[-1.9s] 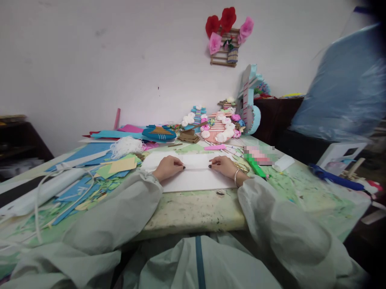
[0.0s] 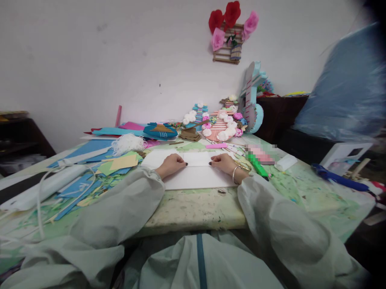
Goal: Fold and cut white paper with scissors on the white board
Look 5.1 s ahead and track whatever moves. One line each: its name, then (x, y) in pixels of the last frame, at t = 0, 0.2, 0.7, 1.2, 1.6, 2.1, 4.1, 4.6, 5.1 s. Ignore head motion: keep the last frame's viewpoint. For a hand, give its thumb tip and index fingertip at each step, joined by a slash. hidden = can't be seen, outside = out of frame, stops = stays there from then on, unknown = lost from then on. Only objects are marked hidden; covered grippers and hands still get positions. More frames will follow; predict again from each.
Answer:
thin white paper sheet: (157, 157) (157, 157) (157, 157) (157, 157) (157, 157) (157, 157) (157, 157) (157, 157) (164, 160)
left hand: (186, 164)/(183, 166) (186, 164)/(183, 166) (184, 164)/(183, 164) (194, 167)/(195, 168) stops

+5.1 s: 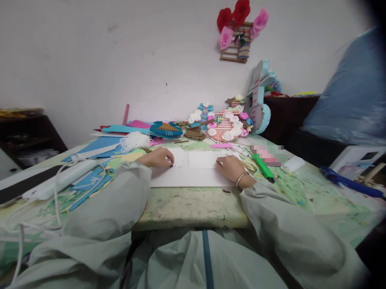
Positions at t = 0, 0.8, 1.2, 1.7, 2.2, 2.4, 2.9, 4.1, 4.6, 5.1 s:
thin white paper sheet: (172, 157) (173, 157) (176, 157) (200, 158) (209, 164) (202, 162) (204, 157) stops
left hand: (170, 164)/(173, 164) (171, 162)/(174, 163) (172, 153)/(173, 155) (196, 152)/(197, 152) (202, 170)/(209, 166) (188, 168)/(193, 161) (191, 159)/(191, 155) (189, 164)/(193, 162) (196, 170)/(197, 158) (186, 152)/(189, 150)
right hand: (220, 164)/(218, 165) (216, 161)/(215, 162) (213, 162)/(213, 160) (212, 162)/(208, 165) (216, 166)/(208, 161) (216, 166)/(209, 162) (219, 166)/(212, 154) (217, 164)/(210, 164) stops

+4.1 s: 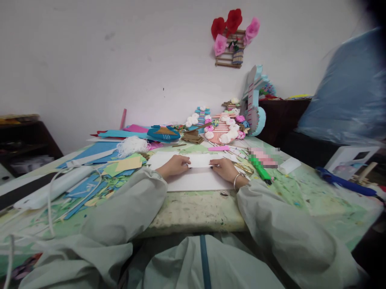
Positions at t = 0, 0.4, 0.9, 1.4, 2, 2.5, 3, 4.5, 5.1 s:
left hand: (186, 168)/(191, 165) (194, 174)/(195, 162) (184, 156)/(186, 154) unknown

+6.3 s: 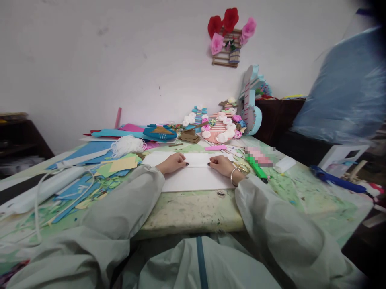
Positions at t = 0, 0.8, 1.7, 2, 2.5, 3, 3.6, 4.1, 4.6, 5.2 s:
left hand: (187, 164)/(181, 168) (192, 164)/(194, 167) (180, 171)/(182, 174) (180, 167)/(181, 170) (186, 169)/(189, 168) (187, 163)/(188, 161) (186, 162)/(188, 159) (186, 164)/(191, 161) (193, 169)/(195, 170) (190, 170)/(189, 170)
right hand: (211, 164)/(213, 168) (210, 164)/(207, 163) (212, 168)/(215, 172) (204, 168)/(202, 166) (211, 169)/(204, 165) (208, 169)/(201, 172) (205, 169)/(198, 167) (206, 169)/(200, 170) (208, 169)/(201, 168) (212, 168)/(207, 168)

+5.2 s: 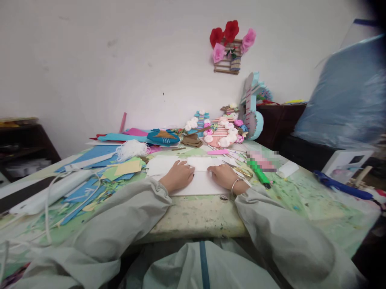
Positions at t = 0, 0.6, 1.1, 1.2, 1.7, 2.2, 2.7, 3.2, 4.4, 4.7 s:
gold-handled scissors: (240, 171) (237, 169) (240, 164) (232, 155) (206, 164) (206, 164) (206, 163) (206, 164) (210, 164) (210, 164)
thin white paper sheet: (162, 164) (162, 164) (162, 164) (162, 164) (162, 164) (162, 164) (169, 165) (170, 165) (198, 167) (201, 169)
left hand: (193, 174)/(191, 174) (195, 174)/(200, 171) (199, 177)/(201, 171) (199, 177)/(201, 170) (199, 177)/(201, 171) (168, 159)/(171, 157) (166, 167)/(169, 168) (166, 165)/(168, 166) (191, 180)/(192, 172) (197, 179)/(199, 176)
right hand: (215, 172)/(209, 172) (240, 170)/(239, 169) (241, 163)/(242, 159) (233, 159)/(234, 155) (212, 165)/(210, 163) (216, 162)/(212, 160) (216, 164)/(211, 163) (214, 166)/(209, 165) (213, 174)/(207, 170) (213, 175)/(208, 171)

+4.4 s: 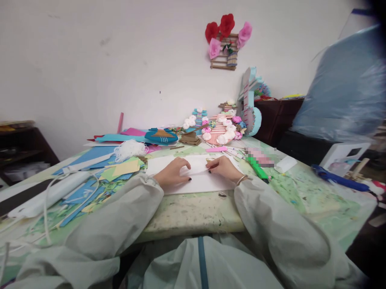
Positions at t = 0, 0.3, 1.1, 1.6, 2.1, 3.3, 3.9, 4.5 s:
left hand: (190, 178)/(191, 170) (195, 177)/(198, 174) (187, 170)/(183, 174) (189, 169)/(181, 175) (188, 171)/(181, 175) (187, 171)/(181, 175) (185, 170)/(186, 170) (192, 171)/(196, 176)
right hand: (212, 171)/(206, 168) (211, 172)/(206, 169) (211, 170)/(209, 168) (212, 171)/(209, 167) (212, 171)/(209, 168) (212, 170)/(211, 167) (213, 170)/(207, 168) (206, 172)/(200, 176)

